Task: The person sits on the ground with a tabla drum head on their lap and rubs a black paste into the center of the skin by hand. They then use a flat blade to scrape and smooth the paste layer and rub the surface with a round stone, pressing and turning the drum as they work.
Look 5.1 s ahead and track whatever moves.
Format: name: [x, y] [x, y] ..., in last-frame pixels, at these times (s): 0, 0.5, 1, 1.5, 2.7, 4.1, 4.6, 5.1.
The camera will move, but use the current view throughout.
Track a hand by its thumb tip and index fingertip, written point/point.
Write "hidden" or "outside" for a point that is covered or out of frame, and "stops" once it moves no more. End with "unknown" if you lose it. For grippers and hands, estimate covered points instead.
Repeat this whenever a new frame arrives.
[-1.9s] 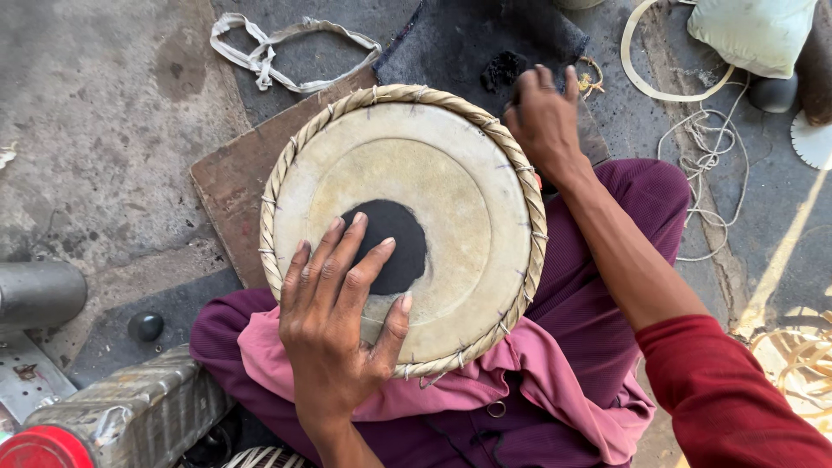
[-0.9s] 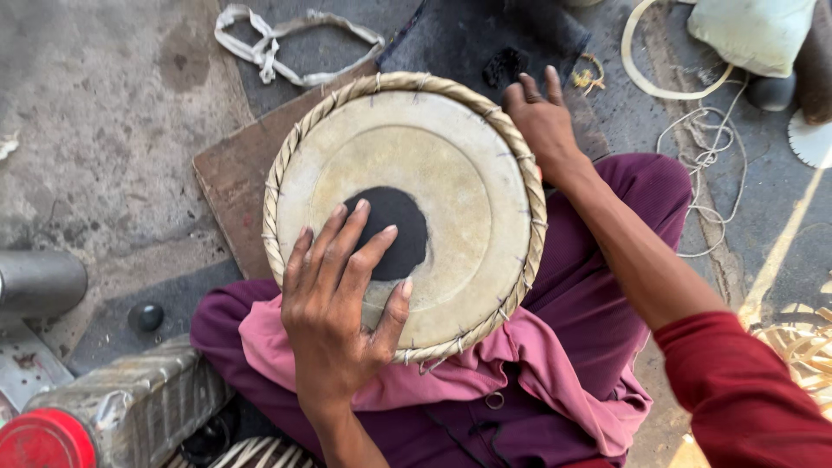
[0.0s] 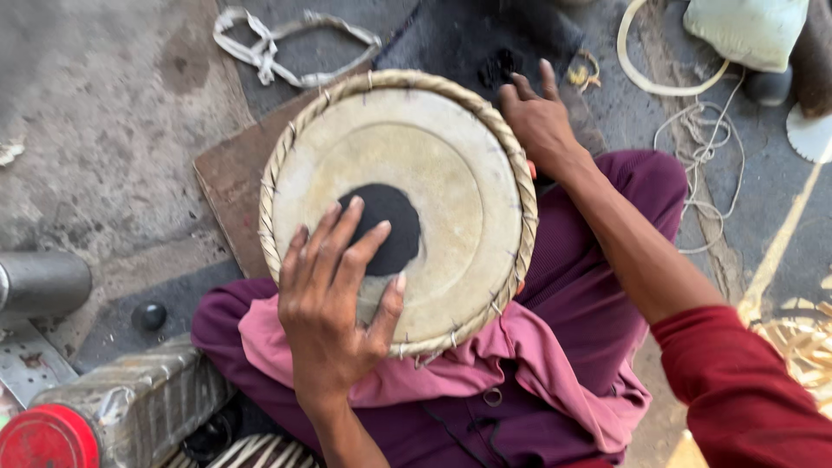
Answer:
right hand: [491, 111]/[503, 96] [489, 114]/[499, 81] [513, 108]/[511, 103] [488, 132]/[487, 90] [524, 86]/[520, 74] [492, 98]/[505, 67] [467, 121]/[489, 92] [516, 107]/[521, 102]

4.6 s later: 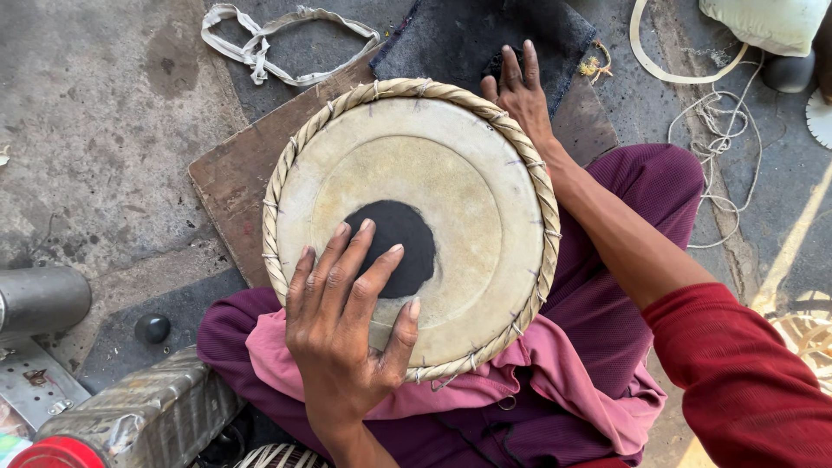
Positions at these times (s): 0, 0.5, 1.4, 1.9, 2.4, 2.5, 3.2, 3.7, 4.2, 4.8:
tabla drum with cream skin and black center: [411, 229] [410, 227] [459, 224] [479, 212] [483, 209] [484, 209] [481, 211] [477, 211] [474, 212] [470, 210]
left hand: [411, 300]/[394, 252] [411, 293]/[393, 244] [353, 197]/[324, 125] [391, 171]/[359, 120] [405, 173]/[364, 120] [403, 174]/[363, 119] [402, 175]/[358, 120] [399, 179]/[359, 122] stops
right hand: [467, 110]/[490, 79] [518, 94]/[522, 88] [533, 282]/[522, 214] [507, 388]/[529, 303] [504, 340]/[504, 245] [508, 357]/[510, 254] [512, 291]/[501, 265] [508, 322]/[518, 250] [511, 363]/[522, 291] [521, 312]/[509, 240]

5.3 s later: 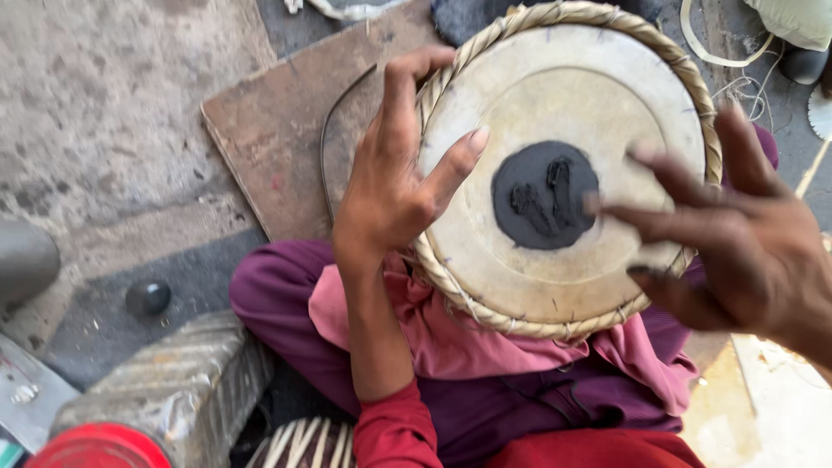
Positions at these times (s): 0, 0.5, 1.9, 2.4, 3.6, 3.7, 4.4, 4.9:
tabla drum with cream skin and black center: [564, 170] [569, 169] [581, 169] [578, 171] [566, 176] [566, 172] [574, 173] [574, 172]
left hand: [478, 135]/[440, 62] [486, 133]/[443, 63] [512, 154]/[461, 93] [513, 153]/[464, 97] [492, 156]/[452, 104] [490, 152]/[451, 106] [498, 152]/[437, 94] [493, 151]/[440, 99]
right hand: [612, 264]/[602, 226] [610, 255]/[590, 232] [614, 269]/[586, 240] [590, 260]/[565, 231] [594, 264]/[568, 231] [597, 245]/[569, 215] [609, 229]/[590, 195] [583, 241]/[554, 205]

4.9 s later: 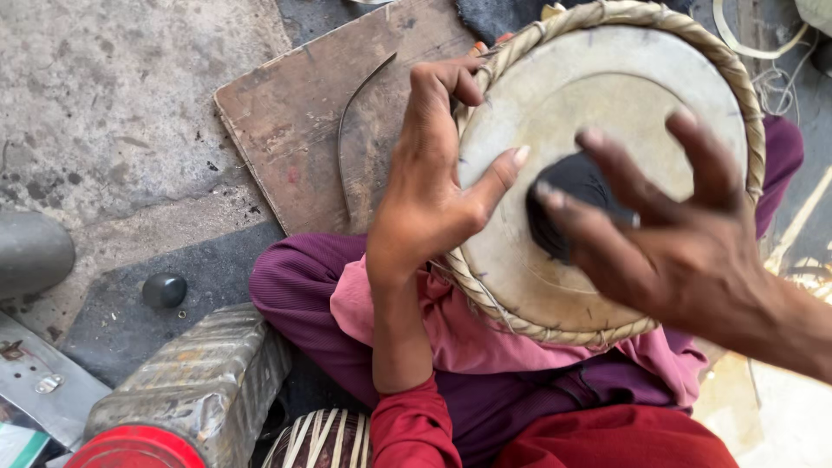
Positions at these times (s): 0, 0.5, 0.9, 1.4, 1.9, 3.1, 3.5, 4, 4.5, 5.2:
tabla drum with cream skin and black center: [602, 173] [591, 173] [581, 175] [567, 164] [561, 169] [520, 137] [572, 128] [554, 170] [573, 174] [573, 175]
left hand: [517, 148]/[465, 94] [504, 146]/[445, 101] [492, 149]/[437, 97] [475, 137]/[423, 84] [470, 138]/[418, 88] [376, 89]/[344, 49] [312, 75]/[348, 55] [390, 76]/[426, 53] [473, 162]/[466, 81] [458, 175]/[470, 100]
right hand: [603, 239]/[576, 204] [580, 259]/[556, 233] [597, 224]/[592, 192] [565, 199]/[548, 164] [531, 247]/[510, 221] [728, 69]/[732, 31] [729, 64]/[721, 36] [680, 186]/[687, 169] [637, 196]/[596, 175] [617, 255]/[594, 195]

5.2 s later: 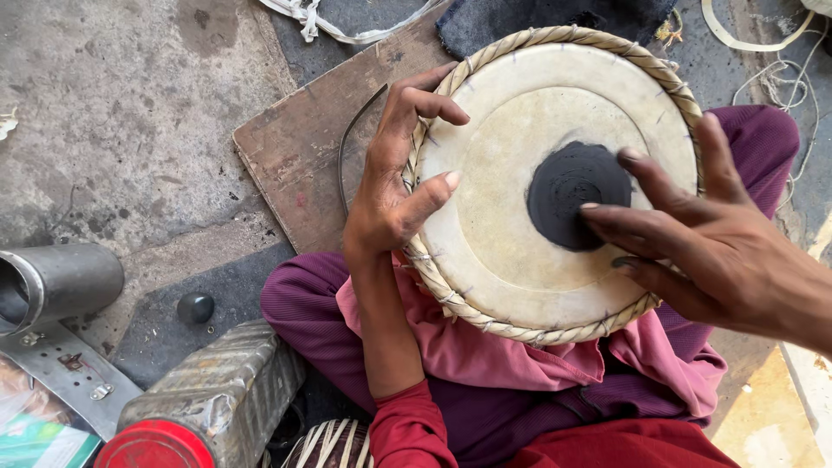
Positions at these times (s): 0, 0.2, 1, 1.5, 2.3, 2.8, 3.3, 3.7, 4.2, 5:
left hand: [445, 191]/[453, 122] [441, 196]/[456, 130] [439, 190]/[452, 136] [435, 190]/[448, 136] [421, 165]/[443, 146] [412, 164]/[435, 142] [415, 169]/[437, 151] [419, 171]/[436, 155] [423, 173]/[434, 139] [439, 159]/[426, 79]
right hand: [619, 262]/[587, 203] [600, 231]/[562, 202] [622, 205]/[589, 169] [594, 249]/[564, 216] [626, 208]/[602, 178] [585, 221]/[571, 187] [586, 250]/[567, 226] [601, 253]/[596, 219] [603, 204]/[601, 169] [595, 228]/[562, 185]

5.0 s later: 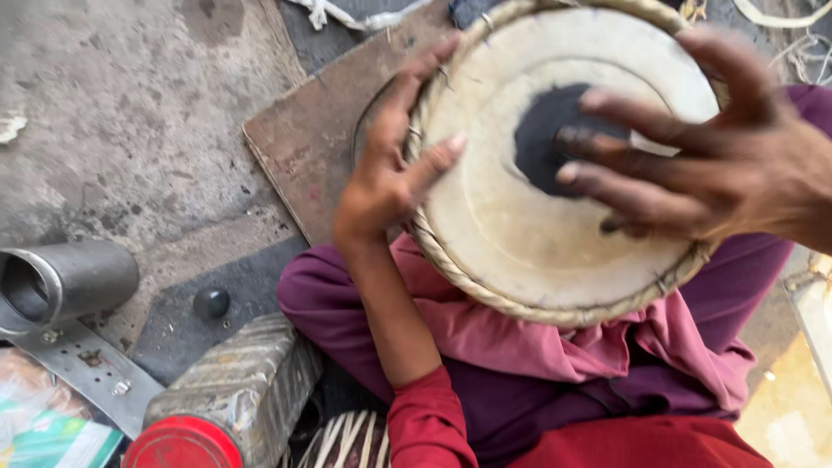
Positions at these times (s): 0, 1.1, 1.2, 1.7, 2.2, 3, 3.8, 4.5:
left hand: [454, 148]/[440, 65] [475, 155]/[456, 87] [471, 157]/[456, 82] [472, 126]/[394, 53] [475, 142]/[423, 100] [489, 132]/[434, 98] stops
right hand: [617, 215]/[583, 172] [667, 187]/[620, 155] [666, 188]/[613, 152] [672, 130]/[641, 73] [662, 198]/[628, 169] [654, 211]/[622, 194] [626, 196]/[593, 188] [632, 180]/[590, 179]

